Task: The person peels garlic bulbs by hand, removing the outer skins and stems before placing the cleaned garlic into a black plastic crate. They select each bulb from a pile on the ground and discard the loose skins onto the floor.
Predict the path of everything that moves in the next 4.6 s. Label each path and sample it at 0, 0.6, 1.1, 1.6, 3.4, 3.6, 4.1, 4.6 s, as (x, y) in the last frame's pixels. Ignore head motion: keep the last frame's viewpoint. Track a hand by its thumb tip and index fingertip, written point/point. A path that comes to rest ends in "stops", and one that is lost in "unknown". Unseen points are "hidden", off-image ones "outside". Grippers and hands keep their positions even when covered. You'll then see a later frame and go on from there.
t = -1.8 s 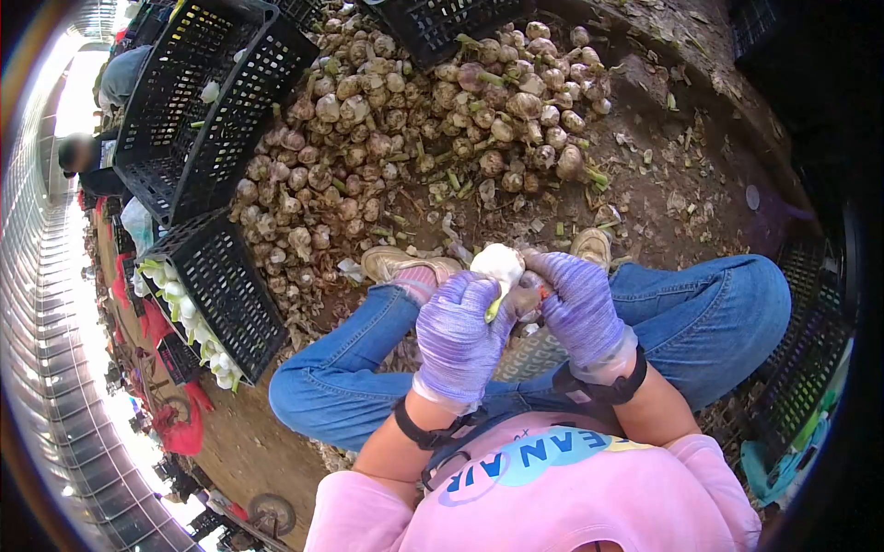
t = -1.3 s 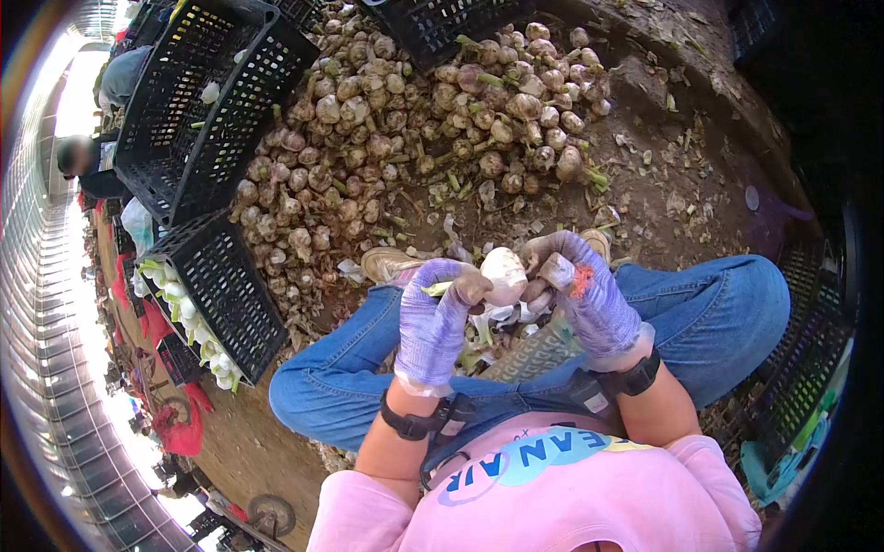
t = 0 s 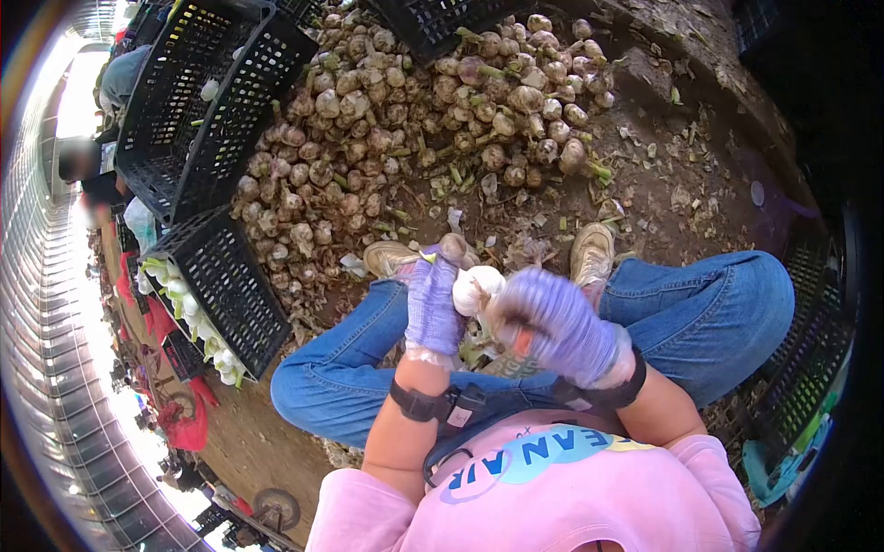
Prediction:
garlic bulb with thin stem: (478, 290) (498, 262) outside hidden hidden hidden hidden hidden
large garlic bulb with short stem: hidden hidden hidden (537, 94) (490, 276) (493, 254) (447, 283) (438, 264)
left hand: (450, 239)/(465, 250) (470, 219)/(472, 229) outside (549, 97)/(524, 81) (478, 297)/(494, 229) (471, 257)/(479, 219) (399, 284)/(430, 236) (393, 266)/(408, 245)
right hand: (499, 335)/(499, 318) (522, 275)/(524, 249) (551, 247)/(543, 235) (583, 196)/(581, 178) (575, 278)/(552, 248) (619, 235)/(560, 231) (561, 334)/(561, 257) (463, 400)/(454, 384)

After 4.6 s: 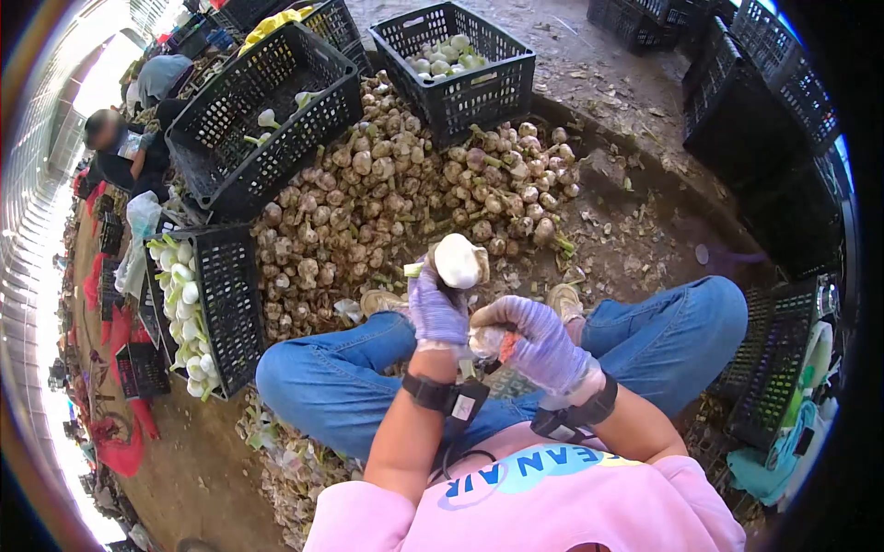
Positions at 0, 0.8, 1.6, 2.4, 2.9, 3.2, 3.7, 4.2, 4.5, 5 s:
large garlic bulb with short stem: (459, 261) (473, 161) hidden hidden hidden hidden hidden hidden hidden hidden
purplish garlic bulb with green stem: (477, 159) (477, 159) (483, 151) (559, 179) (561, 225) (596, 234) (612, 210) (596, 198) (600, 181) (569, 225)
left hand: (426, 258)/(438, 247) (450, 138)/(457, 144) (485, 154)/(484, 144) (573, 209)/(545, 159) (542, 199)/(548, 210) (595, 217)/(567, 217) (625, 220)/(591, 186) (615, 230)/(592, 179) (619, 217)/(591, 165) (578, 256)/(567, 205)
right hand: (488, 329)/(482, 316) (512, 299)/(511, 301) (525, 339)/(534, 349) (570, 170)/(560, 169) (603, 219)/(583, 214) (620, 218)/(587, 219) (650, 218)/(632, 200) (620, 202)/(613, 195) (627, 186)/(619, 176) (609, 223)/(587, 216)

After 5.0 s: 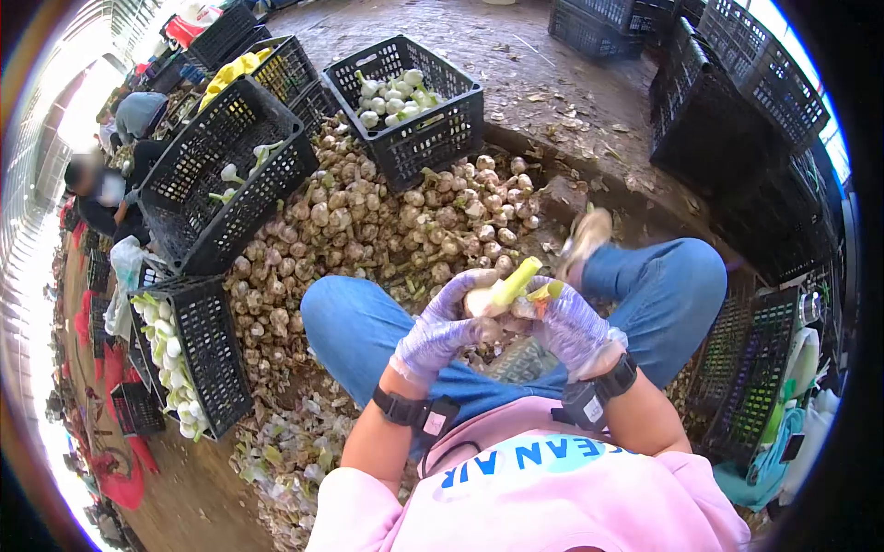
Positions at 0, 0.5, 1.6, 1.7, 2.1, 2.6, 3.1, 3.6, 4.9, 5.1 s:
purplish garlic bulb with green stem: (485, 302) (483, 274) (490, 258) (491, 263) (494, 280) (492, 274) (496, 270) (474, 251) (490, 217) (416, 81)
left hand: (491, 334)/(489, 276) (498, 280)/(478, 253) (487, 283)/(497, 242) (492, 280)/(503, 246) (487, 282)/(481, 253) (485, 282)/(490, 246) (487, 277)/(491, 246) (443, 246)/(452, 246) (467, 196)/(461, 208) (402, 118)/(402, 119)
right hand: (530, 295)/(511, 285) (505, 278)/(506, 265) (511, 277)/(507, 248) (508, 281)/(505, 253) (508, 266)/(510, 258) (501, 271)/(502, 261) (513, 266)/(511, 267) (567, 207)/(554, 197) (539, 275)/(539, 274) (527, 295)/(526, 291)

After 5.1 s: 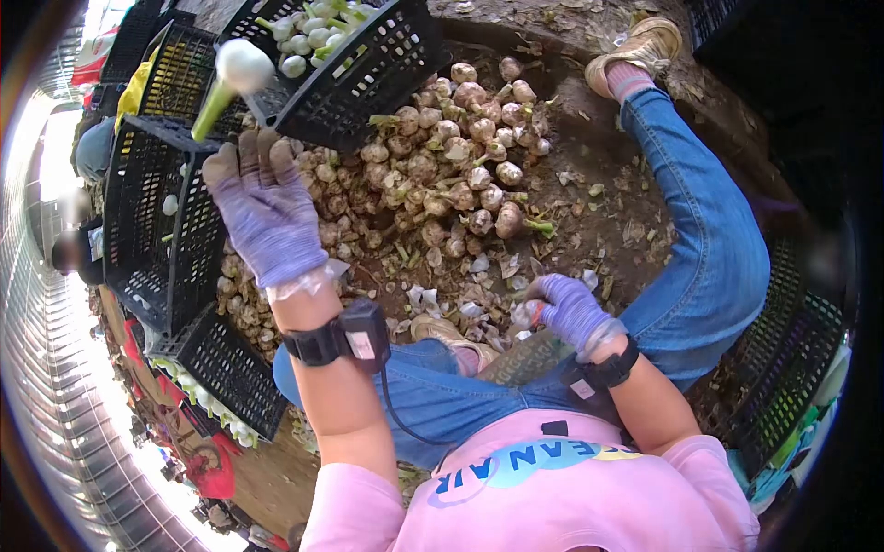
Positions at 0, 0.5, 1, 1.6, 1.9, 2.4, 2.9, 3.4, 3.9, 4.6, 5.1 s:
large garlic bulb with green stem: (508, 221) (514, 214) (503, 286) (465, 372) (476, 367) (475, 357) (487, 333) (471, 334) (478, 329) (457, 306) (486, 332)
left hand: (242, 153)/(254, 139) (514, 233)/(524, 209) (492, 298)/(500, 256) (444, 383)/(456, 302) (445, 374)/(466, 309) (453, 305)/(494, 315) (482, 346)/(474, 316) (471, 360)/(469, 341) (485, 361)/(491, 359) (412, 310)/(413, 282) (442, 338)/(439, 311)
right hand: (531, 306)/(530, 297) (547, 274)/(538, 249) (547, 280)/(544, 257) (502, 364)/(496, 334) (506, 351)/(500, 321) (528, 347)/(511, 325) (533, 330)/(514, 303) (518, 350)/(525, 301) (516, 333)/(521, 312) (603, 258)/(594, 224) (514, 341)/(513, 316)

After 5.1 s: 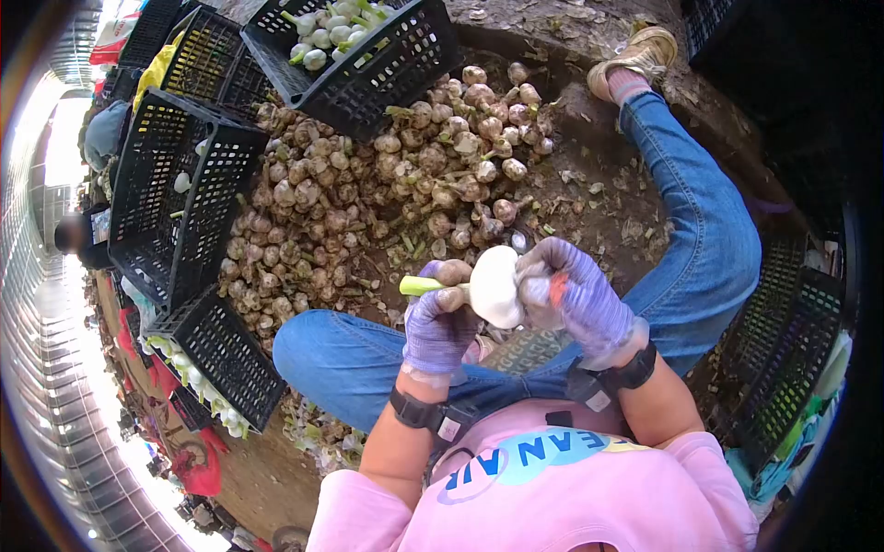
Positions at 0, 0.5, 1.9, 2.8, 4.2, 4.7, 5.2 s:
large garlic bulb with green stem: (497, 287) (311, 37) hidden hidden hidden hidden hidden
garlic bulb with stem: (504, 211) (504, 211) (495, 306) (484, 305) (497, 259) (355, 115) hidden
left hand: (454, 295)/(451, 270) (306, 97)/(314, 84) (519, 350)/(489, 275) (452, 263)/(500, 278) (454, 264)/(468, 243) (324, 163)/(345, 138) (524, 238)/(510, 220)
right hand: (525, 292)/(523, 271) (546, 279)/(548, 257) (532, 296)/(521, 278) (527, 320)/(516, 295) (520, 299)/(534, 255) (553, 256)/(559, 244) (563, 242)/(567, 209)

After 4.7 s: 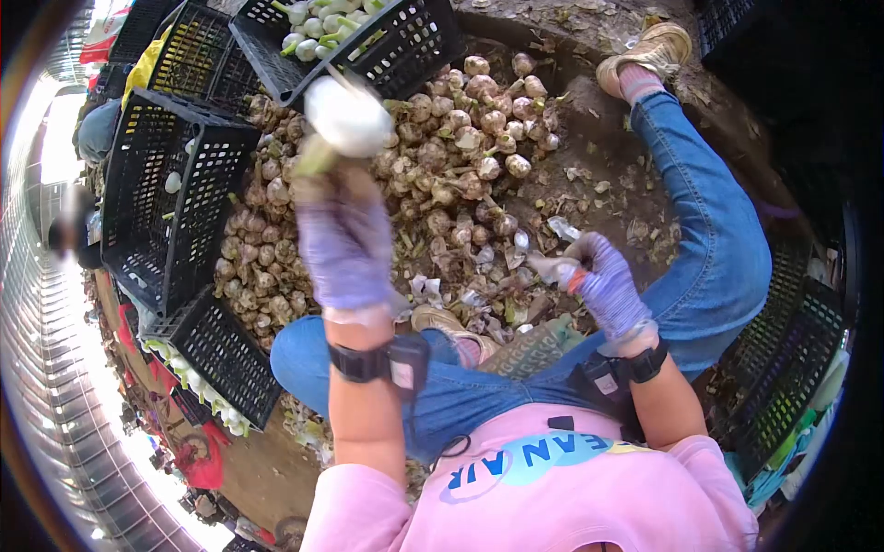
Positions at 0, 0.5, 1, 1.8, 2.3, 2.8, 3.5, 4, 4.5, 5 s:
small garlic bulb with pale stem: (506, 225) (510, 225) (512, 277) (488, 324) (489, 313) (471, 305) (502, 297) (292, 14) hidden hidden
brownish garlic bulb with stem: (438, 222) (438, 222) (438, 222) (438, 222) (438, 222) (438, 222) (438, 222) (438, 222) (434, 216) (500, 309)
left hand: (313, 180)/(335, 148) (527, 238)/(513, 218) (528, 301)/(515, 247) (448, 293)/(512, 303) (485, 321)/(498, 276) (439, 293)/(456, 266) (470, 308)/(460, 280) (301, 92)/(309, 81) (444, 237)/(438, 211) (509, 331)/(491, 282)
right hand: (560, 270)/(567, 256) (570, 251)/(575, 216) (555, 267)/(540, 250) (527, 331)/(521, 315) (571, 300)/(527, 284) (663, 239)/(643, 216) (598, 243)/(592, 236) (547, 276)/(551, 269) (550, 254)/(545, 241) (526, 287)/(520, 268)

